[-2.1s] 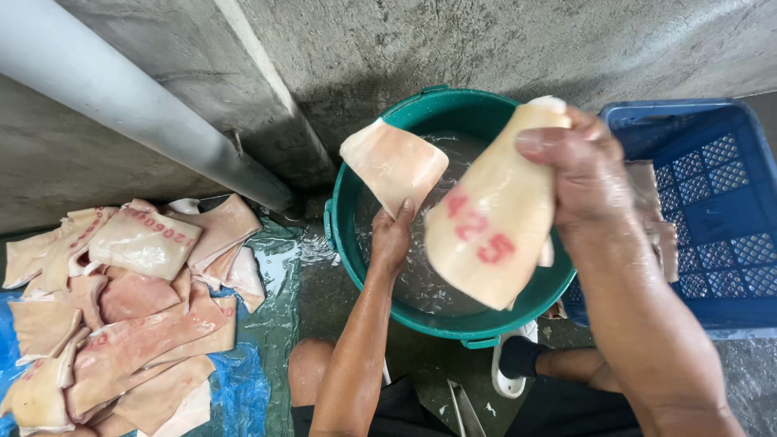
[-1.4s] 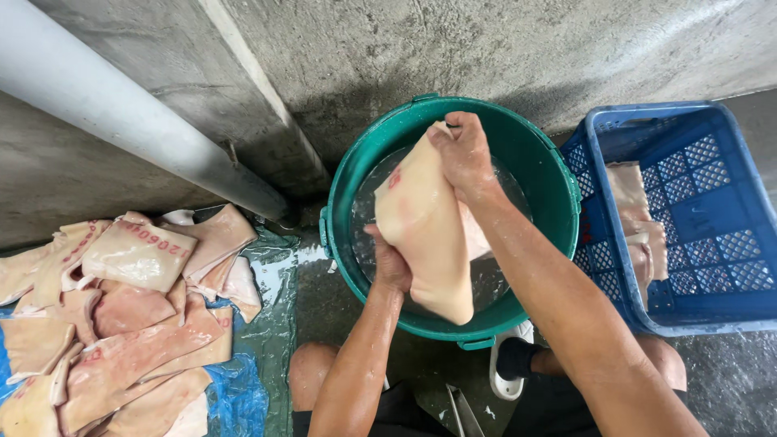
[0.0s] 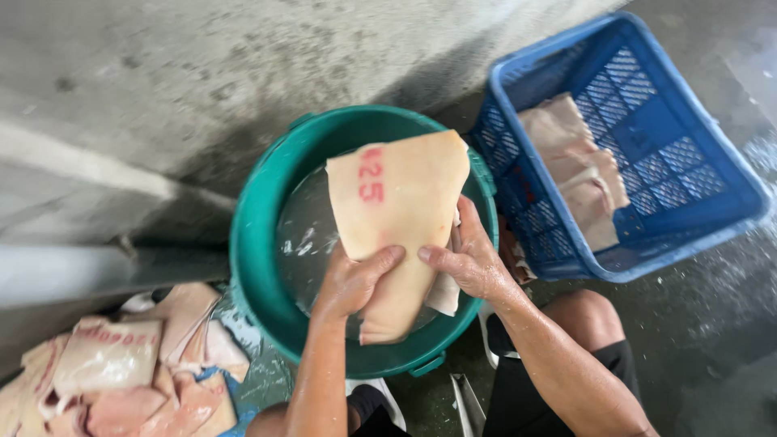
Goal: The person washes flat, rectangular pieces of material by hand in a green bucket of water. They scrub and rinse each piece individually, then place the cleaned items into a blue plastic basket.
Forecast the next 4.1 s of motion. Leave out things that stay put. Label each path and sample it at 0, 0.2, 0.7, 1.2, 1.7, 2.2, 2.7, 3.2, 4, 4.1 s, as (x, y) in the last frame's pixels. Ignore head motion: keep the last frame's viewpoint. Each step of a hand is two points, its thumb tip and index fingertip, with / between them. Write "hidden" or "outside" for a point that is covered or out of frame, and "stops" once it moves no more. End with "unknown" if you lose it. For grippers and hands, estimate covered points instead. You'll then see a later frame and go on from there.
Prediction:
pork skin piece stamped 425: (398, 218) (509, 157) (766, 183) (708, 243) (680, 253) (593, 237) stops
small pinkish pork skin piece: (444, 291) (511, 261) (708, 237) (666, 275) (647, 220) (552, 207) stops
left hand: (400, 250)/(393, 222) (479, 203)/(473, 172) (684, 205)/(687, 189) (664, 251)/(669, 244) (629, 264)/(642, 236) (646, 242)/(673, 206) (440, 190)/(412, 142) (351, 309)/(331, 264) (359, 291)/(345, 247) (356, 288)/(342, 246)
right hand: (424, 252)/(438, 192) (513, 216)/(538, 153) (689, 232)/(739, 220) (676, 263)/(725, 278) (623, 270)/(659, 254) (637, 249)/(677, 223) (484, 199)/(489, 168) (357, 274)/(345, 246) (395, 248)/(409, 227) (393, 246)/(409, 225)

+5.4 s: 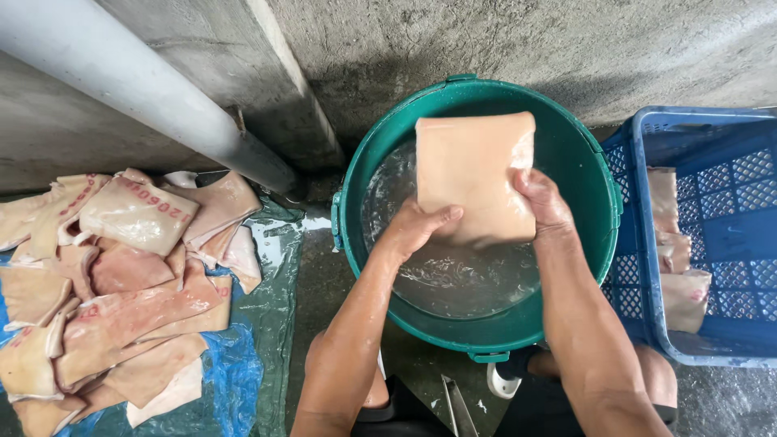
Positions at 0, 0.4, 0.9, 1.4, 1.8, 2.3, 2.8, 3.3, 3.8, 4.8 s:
long tan pork skin piece: (475, 178) (431, 226) (436, 205) (437, 224) (437, 217) (451, 255) (446, 262) (443, 208) (440, 182) (445, 190)
left hand: (457, 207)/(455, 190) (429, 201)/(425, 193) (426, 200)/(395, 188) (431, 229)/(412, 229) (406, 170)/(429, 187) (438, 258)/(430, 257) (450, 236)/(443, 228) (444, 204)/(426, 219) (427, 191)/(450, 201) (446, 189)/(444, 188)
right hand: (511, 169)/(492, 162) (447, 191)/(446, 197) (462, 194)/(453, 183) (476, 214)/(471, 218) (465, 178)/(461, 169) (470, 240)/(479, 245) (457, 227)/(457, 235) (461, 170)/(467, 159) (429, 189)/(427, 179) (474, 177)/(478, 176)

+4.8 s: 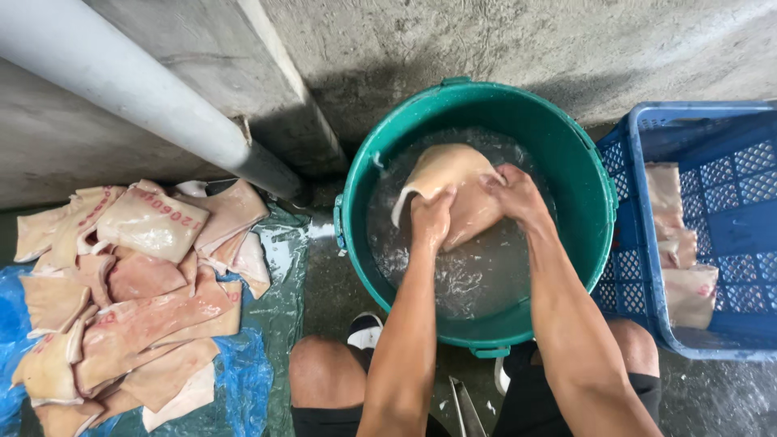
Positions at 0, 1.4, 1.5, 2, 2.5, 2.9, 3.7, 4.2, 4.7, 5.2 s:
long tan pork skin piece: (452, 192) (343, 201) (355, 212) stops
white fatty pork skin piece: hidden hidden hidden hidden hidden hidden (445, 217) (453, 244) (447, 245) (419, 253)
pork skin piece with red marks: hidden hidden hidden hidden hidden (491, 189) (454, 197) (463, 203) (493, 200) (460, 203)
left hand: (452, 189)/(450, 189) (375, 223)/(363, 199) (408, 224)/(404, 199) (452, 231)/(463, 207) (458, 230)/(468, 208) (460, 212)/(446, 180) (440, 206)/(457, 209) (449, 221)/(456, 215) (433, 227)/(444, 223) (413, 240)/(424, 223)
right hand: (479, 178)/(483, 177) (438, 185)/(450, 161) (449, 197)/(464, 165) (471, 217)/(477, 196) (492, 237)/(498, 226) (501, 187)/(496, 178) (457, 248)/(446, 233) (471, 238)/(477, 212) (517, 200)/(511, 183) (459, 201)/(465, 180)

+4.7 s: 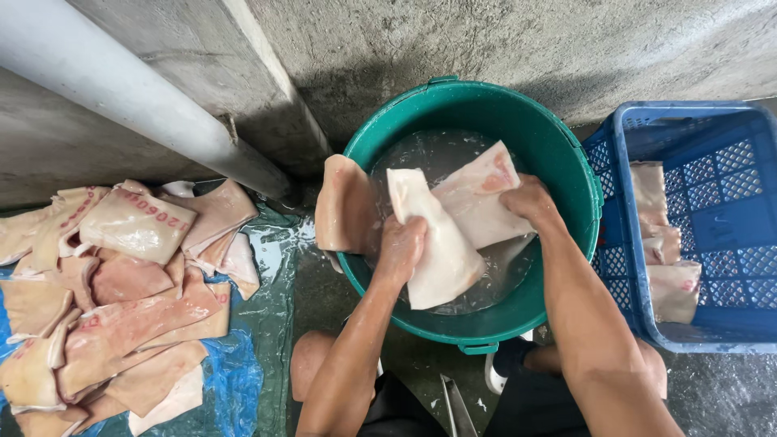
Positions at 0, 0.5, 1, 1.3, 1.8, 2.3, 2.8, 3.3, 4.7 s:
white fatty pork skin piece: (435, 243) (406, 250) (397, 248) (396, 248) (438, 280) (470, 238) (519, 235) (519, 235) hidden
pork skin piece with red marks: (482, 198) (450, 201) (461, 201) (430, 212) (422, 207) (459, 145) (401, 147) (392, 137) (392, 143)
left hand: (421, 224)/(432, 221) (401, 238)/(411, 221) (389, 239)/(398, 221) (387, 239)/(393, 217) (448, 270)/(454, 264) (453, 212)/(409, 167) (427, 194)/(426, 199) (409, 186)/(422, 194) (404, 173)/(416, 170)
right hand: (505, 198)/(499, 182) (449, 199)/(454, 179) (419, 216)/(421, 193) (451, 222)/(451, 211) (463, 189)/(456, 191) (512, 107)/(501, 102) (466, 138)/(470, 122) (425, 178)/(423, 169) (433, 230)/(442, 211)

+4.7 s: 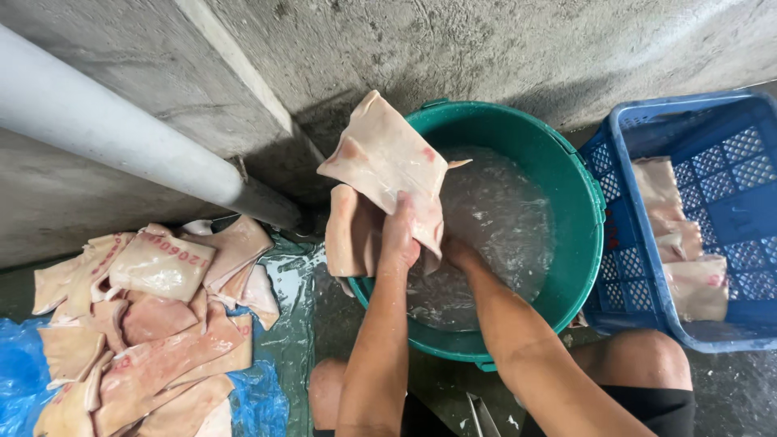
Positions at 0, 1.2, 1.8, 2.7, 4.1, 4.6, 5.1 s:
long tan pork skin piece: (351, 233) (351, 233) (351, 233) (351, 233) (333, 230) (429, 187) (419, 230)
pork skin piece with red marks: (388, 164) (448, 206) (444, 230) (469, 244) (460, 258) (436, 260) (407, 187)
left hand: (402, 192)/(415, 187) (426, 198)/(417, 220) (433, 246)/(429, 244) (448, 285)/(425, 233) (447, 260)/(443, 246) (401, 232)/(394, 223) (370, 231)/(381, 219)
right hand: (437, 244)/(445, 224) (461, 197)/(451, 196) (448, 212)/(452, 189) (459, 243)/(460, 227) (346, 234)/(346, 221) (470, 209)/(464, 155) (440, 204)/(444, 181)

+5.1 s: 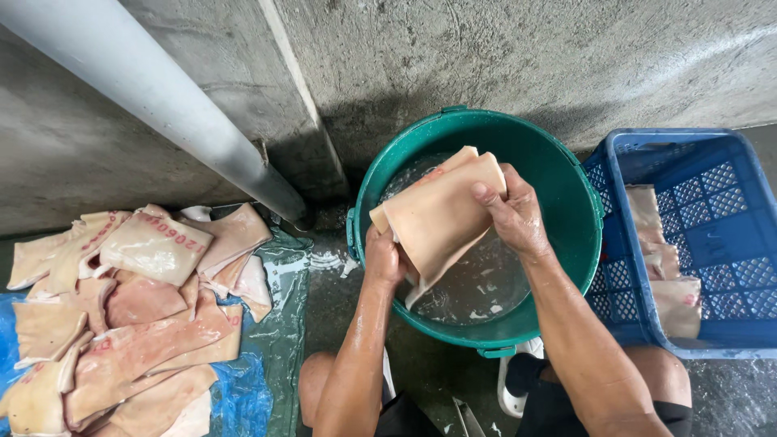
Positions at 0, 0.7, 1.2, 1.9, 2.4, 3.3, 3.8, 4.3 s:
long tan pork skin piece: (443, 218) (480, 226) (516, 239) (689, 237) (700, 248) (631, 271) (626, 262) (653, 239)
pork skin piece with red marks: (435, 180) (456, 198) (516, 202) (736, 142) (767, 190) (647, 223) (639, 207) (639, 207)
left hand: (399, 216)/(408, 206) (462, 241)/(444, 207) (496, 255)/(479, 203) (640, 206)/(641, 180) (676, 221)/(679, 200) (623, 283)/(640, 254) (631, 287)/(653, 266) (683, 215)/(696, 205)
right hand: (476, 188)/(477, 172) (518, 215)/(527, 179) (545, 249)/(546, 212) (762, 252)/outside (743, 267)/(768, 262) (667, 294)/(676, 306) (632, 284)/(653, 277) (691, 214)/(701, 200)

